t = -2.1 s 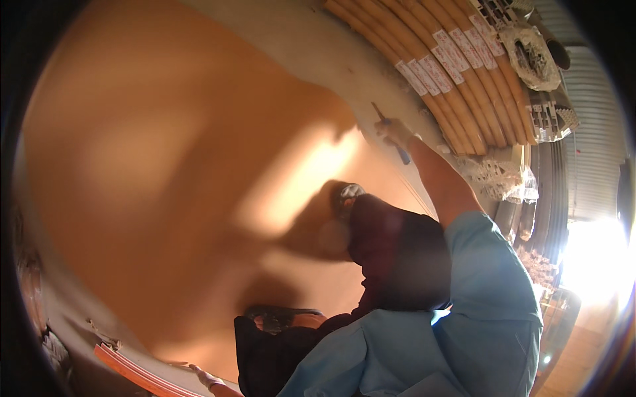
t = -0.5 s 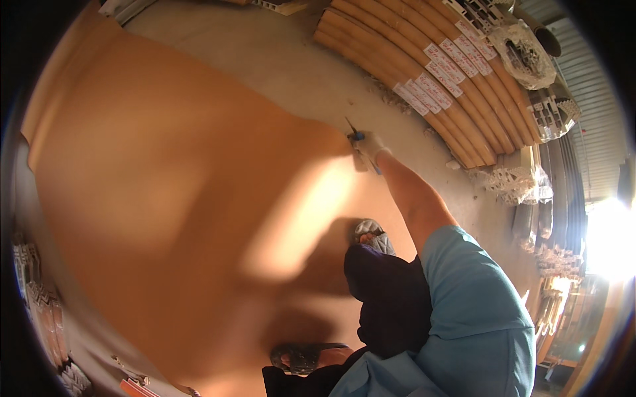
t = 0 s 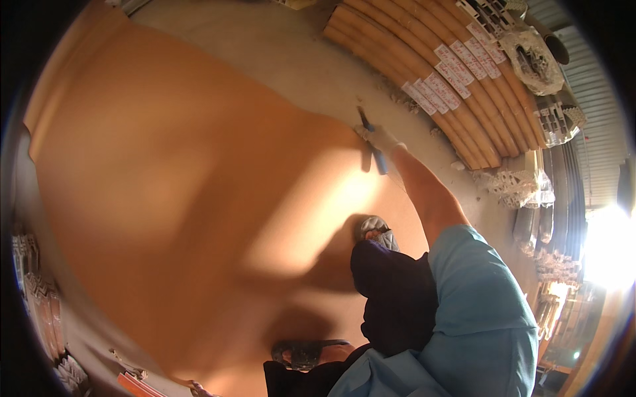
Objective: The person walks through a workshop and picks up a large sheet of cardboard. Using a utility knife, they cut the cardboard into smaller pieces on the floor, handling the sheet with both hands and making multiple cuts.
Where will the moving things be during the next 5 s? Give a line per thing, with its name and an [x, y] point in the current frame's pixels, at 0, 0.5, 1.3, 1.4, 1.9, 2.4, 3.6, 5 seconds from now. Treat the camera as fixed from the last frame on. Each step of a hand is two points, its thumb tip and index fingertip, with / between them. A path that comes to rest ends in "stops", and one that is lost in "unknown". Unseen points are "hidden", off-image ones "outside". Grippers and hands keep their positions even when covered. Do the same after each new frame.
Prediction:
large brown cardboard sheet: [184, 184] [183, 184] [186, 184] [187, 185] [183, 187] [179, 188] [160, 282] [134, 286]
blue utility knife: [373, 141] [357, 143] [373, 148] [373, 147] [364, 136] [359, 133] [336, 155] [200, 373]
left hand: [188, 378]/[188, 382] [191, 379]/[190, 384] [191, 381]/[190, 385] [191, 381]/[190, 385] [191, 378]/[191, 384] [193, 379]/[193, 384] [200, 372]/[195, 377] [207, 374]/[200, 376]
right hand: [356, 130]/[360, 136] [342, 154]/[352, 141] [356, 134]/[357, 138] [355, 131]/[357, 136] [352, 144]/[358, 141] [352, 140]/[360, 134] [312, 168]/[319, 163] [206, 369]/[203, 369]

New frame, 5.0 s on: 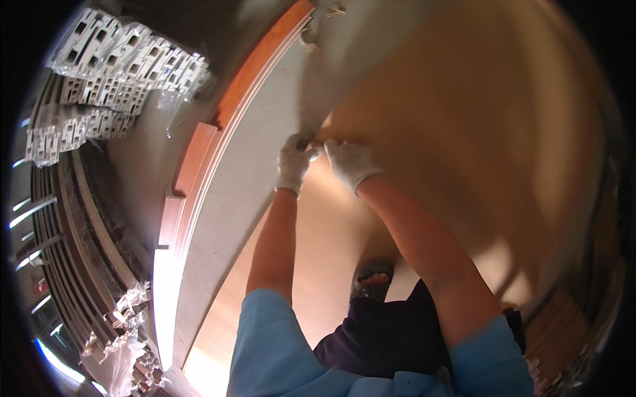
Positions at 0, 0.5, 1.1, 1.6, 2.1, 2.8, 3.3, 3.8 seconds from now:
large brown cardboard sheet: [467, 109] [466, 151] [482, 180] [505, 190] [509, 201] [516, 207] [519, 219] [499, 202]
blue utility knife: [333, 147] [416, 224] [458, 261] [475, 284] [517, 339] [533, 319] [559, 327] [522, 317]
left hand: [318, 150]/[307, 135] [307, 143]/[298, 129] [437, 237]/[448, 226] [442, 242]/[450, 232] [444, 243]/[450, 232] [445, 255]/[455, 233] [436, 209]/[461, 201] [396, 186]/[387, 171]
right hand: [343, 160]/[340, 153] [425, 234]/[422, 227] [462, 270]/[460, 262] [470, 282]/[465, 268] [508, 335]/[510, 329] [537, 303]/[532, 308] [567, 311]/[561, 317] [531, 299]/[527, 304]

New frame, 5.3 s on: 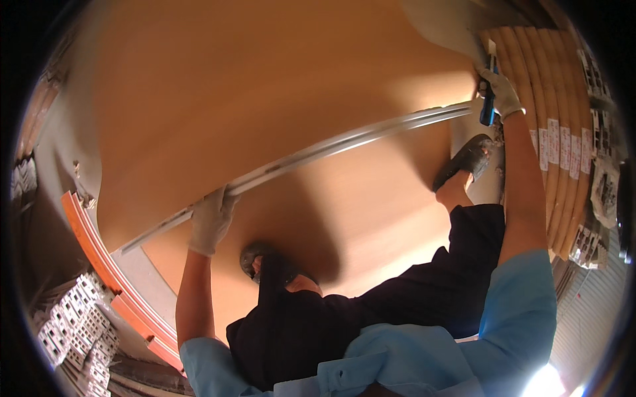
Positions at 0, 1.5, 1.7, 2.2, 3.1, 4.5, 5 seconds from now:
large brown cardboard sheet: [258, 79] [209, 90] [180, 68] outside hidden outside outside
blue utility knife: [489, 87] [527, 117] [470, 77] [397, 103] hidden outside outside
left hand: [233, 194]/[230, 179] [231, 181]/[238, 161] [207, 164]/[213, 131] [224, 94]/[229, 74] unknown
right hand: [479, 65]/[475, 70] [503, 80]/[506, 83] [444, 64]/[444, 59] [412, 20]/[378, 63] unknown

